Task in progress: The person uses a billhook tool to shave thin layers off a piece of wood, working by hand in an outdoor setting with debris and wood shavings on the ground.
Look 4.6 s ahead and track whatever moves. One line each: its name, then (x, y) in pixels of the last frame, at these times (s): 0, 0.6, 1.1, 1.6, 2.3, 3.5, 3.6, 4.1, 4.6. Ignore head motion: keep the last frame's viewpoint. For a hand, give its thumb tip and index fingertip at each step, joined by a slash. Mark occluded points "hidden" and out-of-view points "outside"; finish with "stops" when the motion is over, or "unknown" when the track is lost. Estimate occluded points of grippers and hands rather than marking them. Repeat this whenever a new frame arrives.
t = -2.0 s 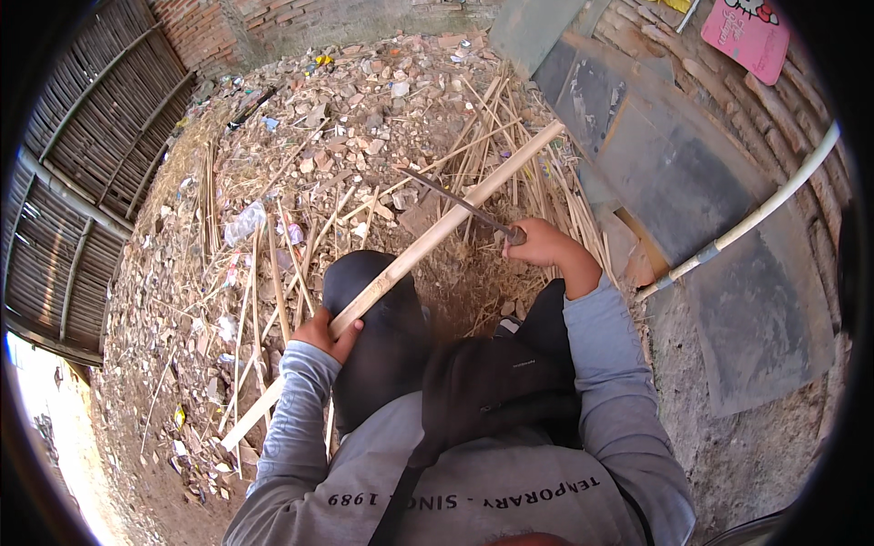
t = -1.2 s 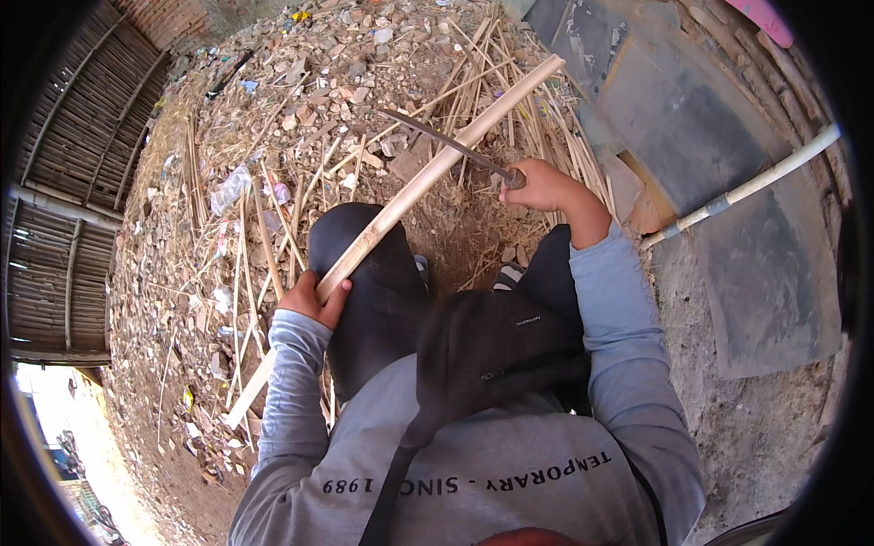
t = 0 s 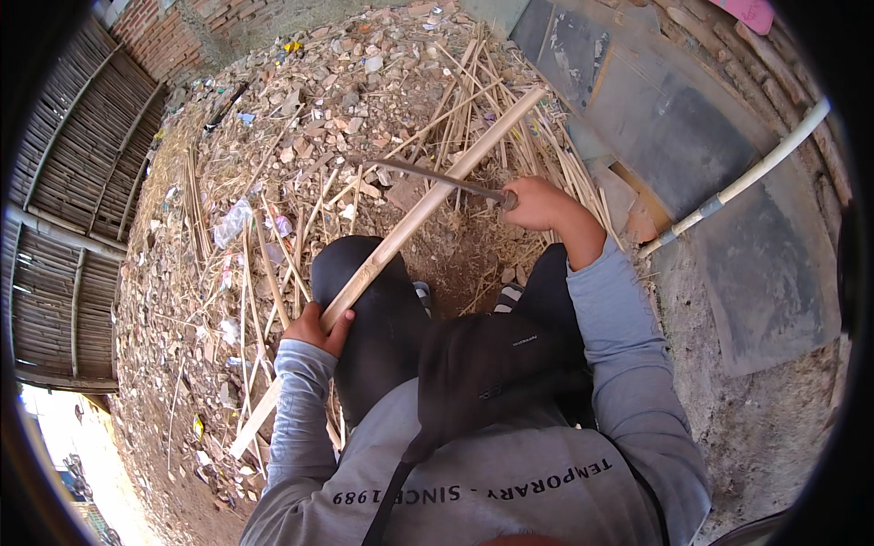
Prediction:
right hand: (511, 214)/(511, 205) (501, 223)/(503, 211) (506, 219)/(510, 205) (500, 218)/(505, 209) (500, 217)/(506, 207) (496, 218)/(500, 207) stops

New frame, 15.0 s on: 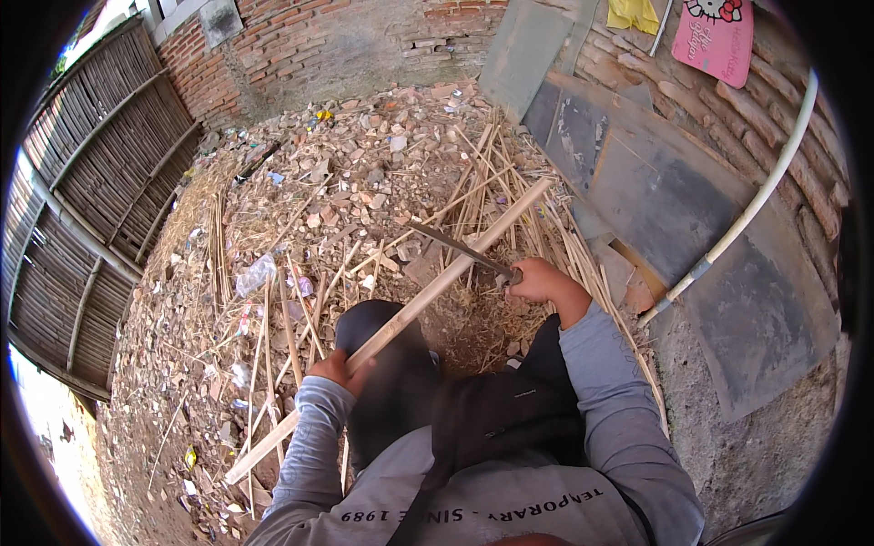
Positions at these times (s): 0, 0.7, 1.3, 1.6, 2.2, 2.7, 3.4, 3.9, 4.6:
dark steel billhook: (464, 250) (461, 258) (463, 257) (463, 257) (462, 256) (463, 256) (461, 257) (458, 258) (452, 269)

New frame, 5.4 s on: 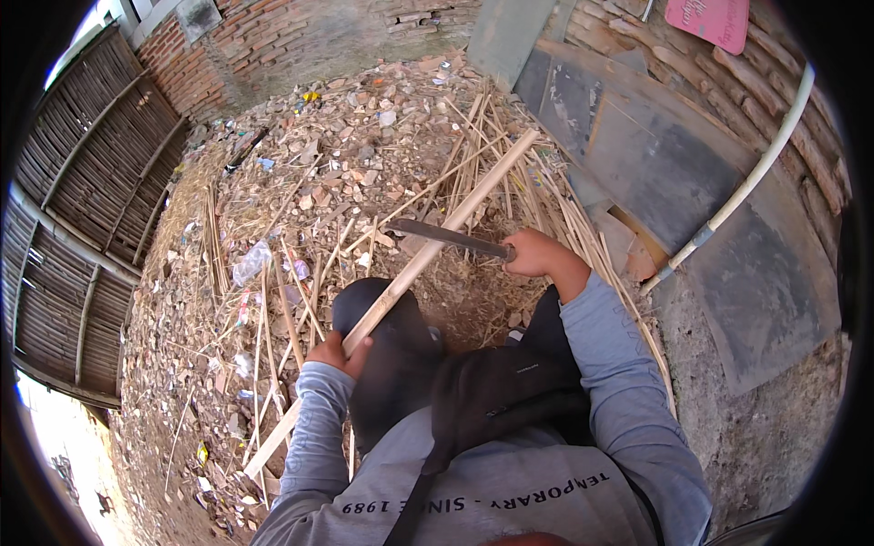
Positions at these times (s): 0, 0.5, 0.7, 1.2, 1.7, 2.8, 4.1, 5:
dark steel billhook: (451, 236) (451, 237) (450, 235) (448, 236) (448, 235) (451, 227) (456, 220) (455, 217)

